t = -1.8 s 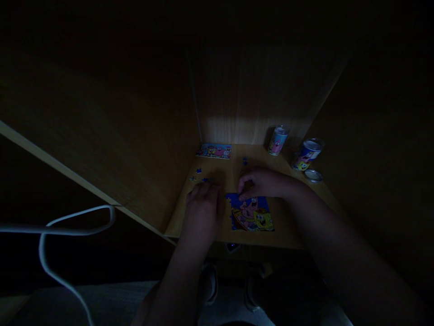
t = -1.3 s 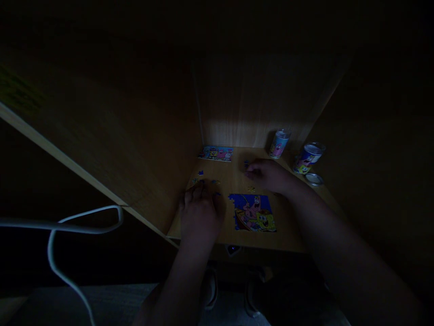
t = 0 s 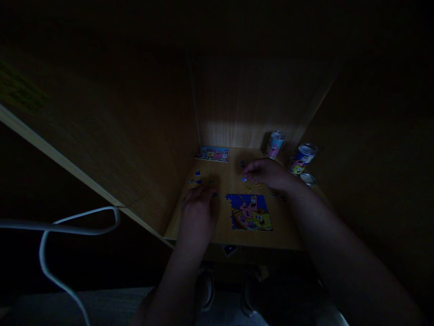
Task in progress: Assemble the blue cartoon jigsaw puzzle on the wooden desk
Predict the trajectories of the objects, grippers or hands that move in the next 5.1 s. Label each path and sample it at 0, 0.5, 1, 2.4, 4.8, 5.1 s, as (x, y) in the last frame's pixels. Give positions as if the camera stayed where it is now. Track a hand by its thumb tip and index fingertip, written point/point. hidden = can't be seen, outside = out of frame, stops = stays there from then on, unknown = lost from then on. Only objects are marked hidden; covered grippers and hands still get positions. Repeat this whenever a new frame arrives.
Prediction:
small blue jigsaw piece: (244, 178) (229, 193) (224, 196) (230, 196) (233, 185) (233, 185)
left hand: (210, 203)/(218, 192) (224, 202)/(228, 197) (219, 200)/(224, 197) (227, 203)/(228, 204) (207, 178)/(202, 176) (208, 179)/(204, 176)
right hand: (244, 178)/(244, 177) (227, 196)/(232, 189) (238, 202)/(236, 197) (237, 203)/(235, 198) (244, 183)/(245, 185) (244, 182)/(246, 185)

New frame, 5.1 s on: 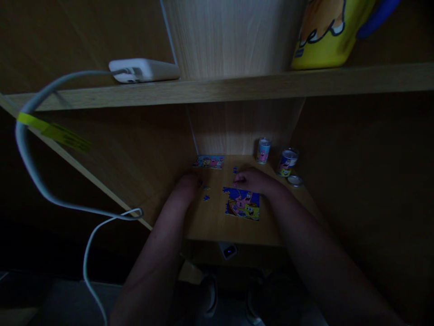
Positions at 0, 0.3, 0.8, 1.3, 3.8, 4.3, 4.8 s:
left hand: (203, 186)/(201, 183) (204, 184)/(201, 183) (204, 183)/(206, 183) (214, 181)/(216, 179) (195, 213)/(201, 210) (190, 198)/(197, 186) (198, 200)/(205, 186)
right hand: (234, 186)/(237, 189) (233, 185)/(236, 188) (233, 183)/(237, 188) (235, 177)/(236, 179) (285, 196)/(279, 199) (259, 192)/(261, 198) (251, 196)/(254, 202)

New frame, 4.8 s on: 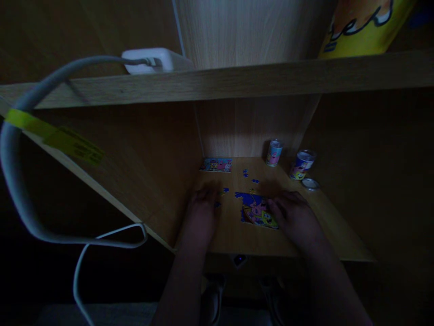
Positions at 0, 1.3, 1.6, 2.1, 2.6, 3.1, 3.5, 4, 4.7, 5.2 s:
small blue jigsaw piece: (226, 190) (226, 190) (226, 190) (226, 190) (226, 190) (226, 190) (226, 190) (230, 199) (230, 204) (229, 204)
left hand: (210, 206)/(217, 191) (243, 219)/(259, 218) (241, 216)/(254, 211) (219, 210)/(227, 194) (217, 212)/(228, 192) (209, 209)/(217, 195) (218, 205)/(224, 190) (229, 204)/(233, 204) (229, 207)/(233, 203) (227, 207)/(229, 204)
right hand: (270, 202)/(272, 208) (294, 204)/(284, 193) (288, 204)/(279, 197) (288, 204)/(281, 196) (283, 206)/(269, 197) (280, 208)/(266, 202) (278, 207)/(267, 204) (272, 207)/(264, 207) (267, 212)/(258, 212) (266, 214)/(258, 215)

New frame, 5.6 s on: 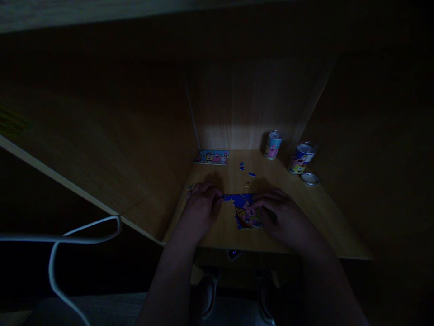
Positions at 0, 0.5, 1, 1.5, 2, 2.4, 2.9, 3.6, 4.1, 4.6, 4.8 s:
left hand: (220, 199)/(222, 197) (221, 200)/(224, 201) (223, 202)/(225, 205) (224, 202)/(226, 204) (219, 197)/(225, 194) (199, 195)/(207, 187) (195, 198)/(201, 188) (193, 200)/(203, 183) (201, 202)/(215, 186) (196, 202)/(207, 185) (196, 199)/(203, 188)
right hand: (259, 209)/(252, 212) (259, 209)/(251, 211) (259, 209)/(252, 212) (259, 210)/(251, 211) (298, 194)/(291, 186) (297, 196)/(292, 192) (278, 195)/(279, 195) (284, 196)/(285, 196) stops

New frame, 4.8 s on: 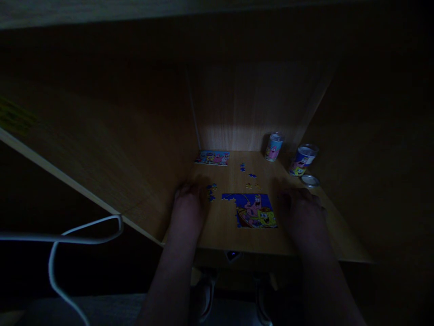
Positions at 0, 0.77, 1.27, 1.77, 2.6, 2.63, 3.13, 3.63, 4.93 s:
small blue jigsaw piece: (243, 168) (243, 168) (243, 168) (243, 168) (243, 168) (243, 168) (224, 180) hidden hidden
left hand: (196, 199)/(204, 188) (195, 200)/(202, 189) (201, 193)/(204, 192) (200, 196)/(205, 189) (201, 197)/(207, 194) (201, 196)/(207, 194) (212, 198)/(219, 192) (212, 200)/(221, 185) (210, 202)/(212, 198)
right hand: (284, 197)/(286, 198) (285, 197)/(286, 198) (284, 198)/(284, 197) (268, 185)/(266, 181) (243, 170)/(241, 172) (243, 170)/(241, 172) (221, 185)/(217, 187) (239, 170)/(242, 161) (264, 207)/(259, 203)

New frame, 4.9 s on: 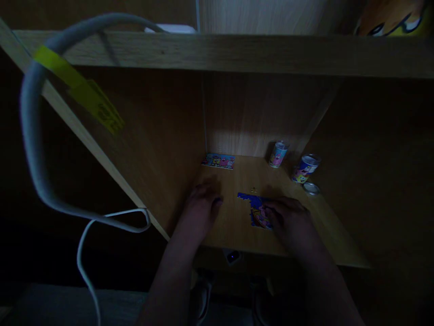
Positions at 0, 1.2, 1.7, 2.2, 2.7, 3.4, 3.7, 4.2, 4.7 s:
small blue jigsaw piece: hidden (220, 201) (220, 201) (221, 199) (233, 200) (241, 194) (247, 197) (245, 197) (243, 198)
left hand: (218, 203)/(219, 199) (211, 202)/(220, 194) (212, 201)/(221, 192) (221, 203)/(221, 198) (229, 201)/(232, 203) (232, 199)/(239, 198) (242, 204)/(247, 201) (242, 202)/(245, 200) (240, 202)/(243, 200)

